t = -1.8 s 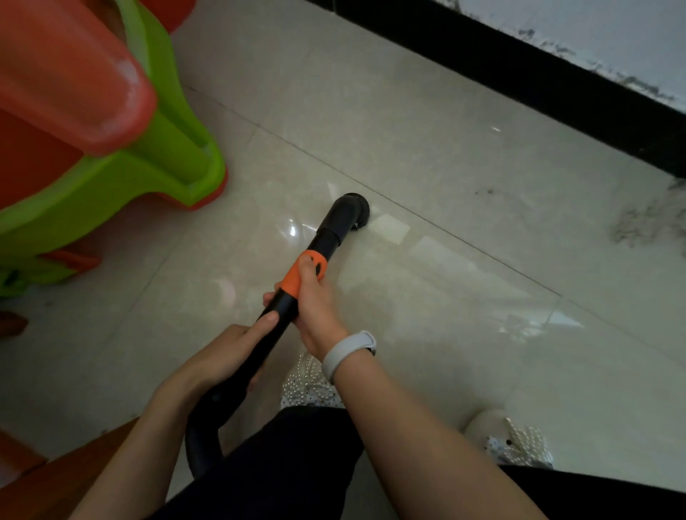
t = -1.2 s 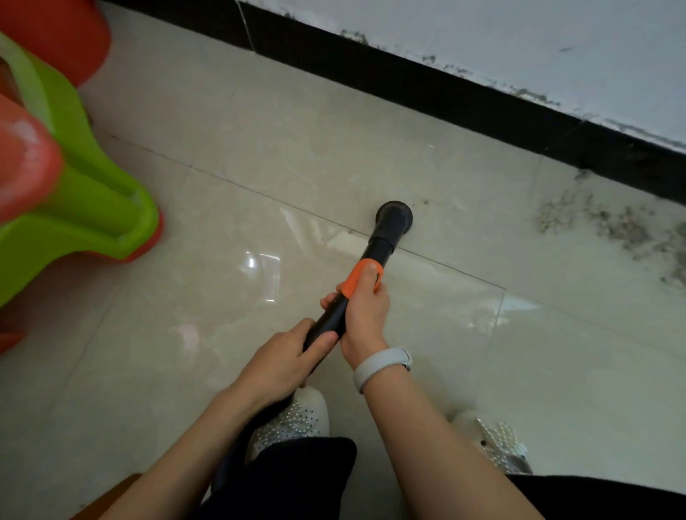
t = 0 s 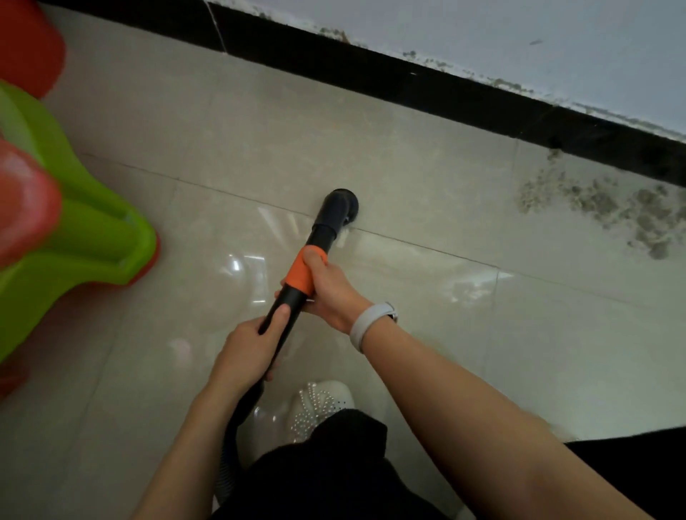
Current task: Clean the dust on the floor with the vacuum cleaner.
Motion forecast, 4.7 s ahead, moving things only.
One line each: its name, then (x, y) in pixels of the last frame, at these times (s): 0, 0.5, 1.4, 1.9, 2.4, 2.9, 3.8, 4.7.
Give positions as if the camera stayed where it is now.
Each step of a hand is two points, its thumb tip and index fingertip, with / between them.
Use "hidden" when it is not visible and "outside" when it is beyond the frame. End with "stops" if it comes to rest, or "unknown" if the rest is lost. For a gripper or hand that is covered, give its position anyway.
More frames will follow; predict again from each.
black vacuum hose wand with orange collar: (302, 273) (317, 293) (331, 317) (391, 345) (308, 417) (376, 376) (479, 254) (544, 244)
left hand: (285, 306)/(287, 342) (303, 326)/(298, 358) (315, 344)/(284, 382) (375, 369)/(338, 404) (306, 464)/outside (375, 425)/(363, 452) (480, 277)/(447, 316) (558, 265)/(535, 308)
right hand: (300, 253)/(295, 268) (315, 269)/(310, 285) (337, 294)/(325, 309) (399, 326)/(376, 335) (306, 389)/(302, 405) (369, 354)/(358, 365) (484, 242)/(464, 251) (543, 226)/(519, 241)

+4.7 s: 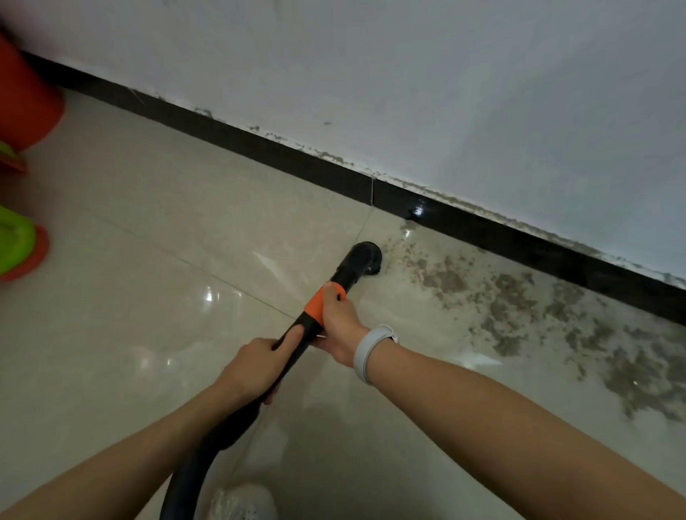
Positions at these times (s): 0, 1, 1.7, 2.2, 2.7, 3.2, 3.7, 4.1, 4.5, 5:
black vacuum hose wand with orange collar: (319, 306) (327, 261) (364, 274) (379, 282) (444, 303) (472, 312) (360, 273) (337, 293) (336, 322) (309, 315)
left hand: (302, 327)/(287, 370) (300, 276)/(302, 320) (334, 321)/(320, 335) (342, 336)/(328, 333) (388, 351)/(371, 337) (414, 356)/(396, 336) (326, 330)/(304, 336) (295, 350)/(283, 360) (293, 383)/(280, 393) (279, 378)/(265, 391)
right hand: (324, 287)/(318, 301) (321, 252)/(316, 264) (356, 261)/(357, 272) (361, 273)/(358, 285) (421, 288)/(415, 302) (455, 294)/(444, 302) (344, 262)/(340, 278) (318, 287)/(316, 296) (314, 319)/(313, 326) (289, 315)/(289, 326)

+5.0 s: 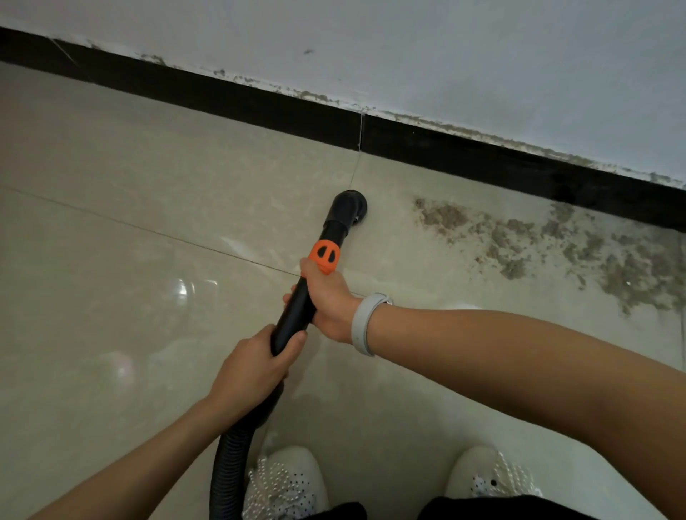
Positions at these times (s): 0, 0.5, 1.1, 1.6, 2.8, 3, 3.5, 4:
black vacuum hose wand with orange collar: (320, 263) (360, 227) (366, 282) (365, 226) (383, 325) (378, 344) (283, 374) (289, 354)
left hand: (301, 330)/(286, 348) (336, 281)/(318, 301) (337, 337)/(323, 348) (344, 272)/(329, 296) (338, 365)/(321, 365) (347, 379)/(321, 389) unknown
right hand: (298, 266)/(300, 278) (345, 218)/(346, 234) (377, 253)/(372, 267) (371, 197)/(369, 214) (397, 301)/(389, 311) (393, 317)/(384, 328) (309, 339)/(298, 362) (332, 312)/(353, 327)

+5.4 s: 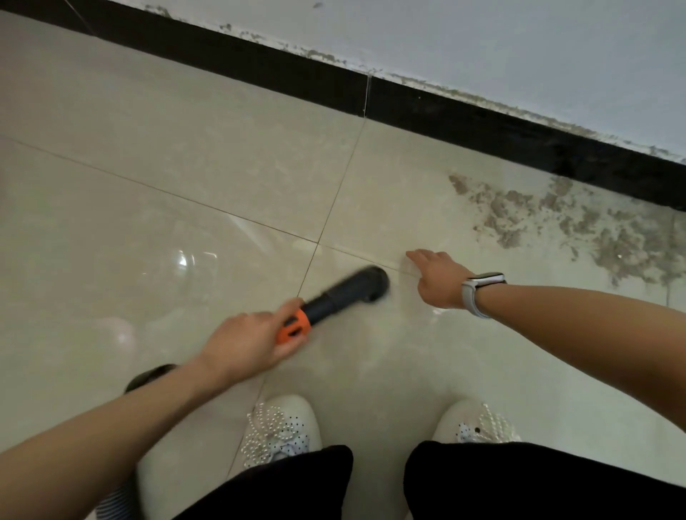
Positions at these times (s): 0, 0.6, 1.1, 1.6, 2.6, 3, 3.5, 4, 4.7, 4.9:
black vacuum hose wand with orange collar: (292, 326) (301, 330) (234, 338) (278, 302) (397, 199) (396, 198) (420, 229) (425, 278) (455, 255) (437, 234)
left hand: (309, 336)/(306, 294) (316, 337)/(314, 292) (246, 354)/(244, 309) (296, 307)/(286, 272) (360, 253)/(339, 253) (362, 250)/(344, 252) (376, 275)/(352, 271) (373, 327)/(346, 321) (404, 299)/(377, 298) (392, 280)/(364, 285)
right hand: (427, 280)/(410, 250) (418, 289)/(397, 256) (405, 282)/(387, 255) (405, 278)/(397, 256) (423, 165)/(414, 177) (388, 178)/(390, 192) (421, 207)/(415, 222) (415, 263)/(403, 277) (443, 239)/(432, 253) (423, 216)/(414, 232)

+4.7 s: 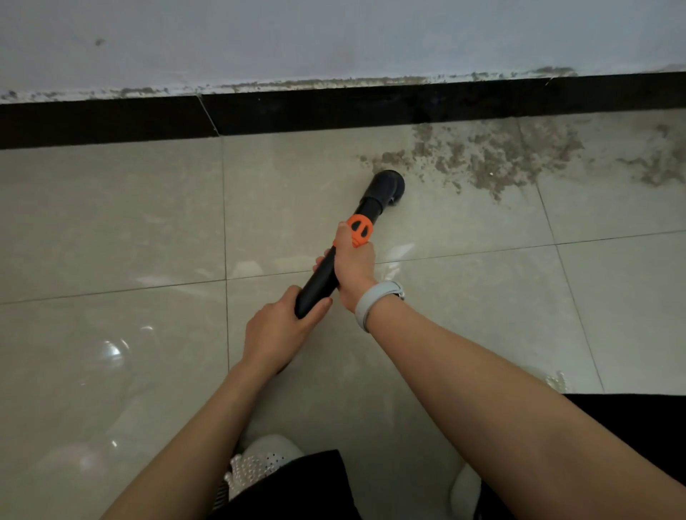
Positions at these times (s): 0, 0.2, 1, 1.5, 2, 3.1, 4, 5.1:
black vacuum hose wand with orange collar: (354, 236) (330, 223) (345, 222) (292, 187) (355, 199) (399, 228) (416, 233) (432, 175)
left hand: (325, 298)/(302, 308) (306, 286)/(285, 301) (314, 282)/(292, 299) (283, 248)/(273, 270) (332, 258)/(311, 276) (362, 281)/(338, 289) (374, 287)/(348, 289) (432, 236)/(408, 254)
right hand: (337, 226)/(334, 242) (311, 212)/(313, 228) (327, 213)/(327, 230) (273, 178)/(280, 198) (338, 190)/(339, 208) (385, 217)/(380, 231) (403, 220)/(400, 234) (412, 171)/(407, 189)

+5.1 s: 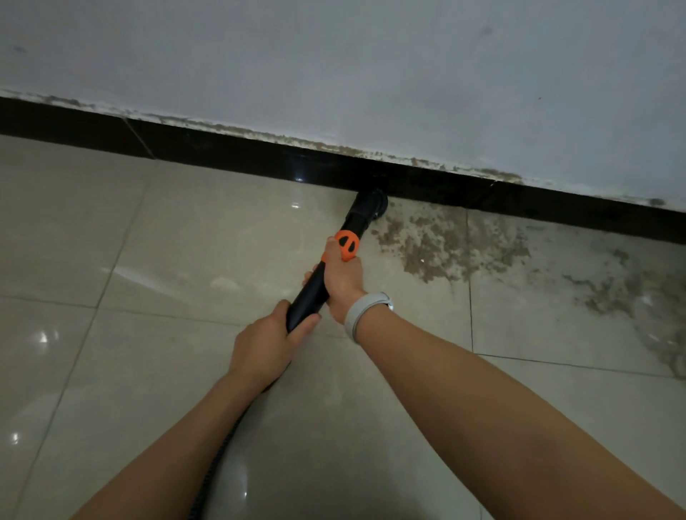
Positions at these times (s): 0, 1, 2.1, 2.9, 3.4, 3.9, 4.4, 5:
black vacuum hose wand with orange collar: (342, 250) (411, 250) (399, 243) (340, 268) (354, 304) (370, 320) (354, 277) (369, 257)
left hand: (316, 316)/(292, 328) (380, 309)/(354, 315) (363, 297)/(336, 304) (313, 338)/(292, 350) (323, 379)/(296, 388) (327, 388)/(305, 394) (320, 342)/(304, 358) (338, 315)/(318, 330)
right hand: (326, 240)/(324, 256) (393, 240)/(384, 253) (381, 231)/(373, 248) (319, 257)/(317, 274) (336, 294)/(329, 308) (355, 307)/(349, 324) (334, 265)/(336, 282) (351, 244)/(348, 263)

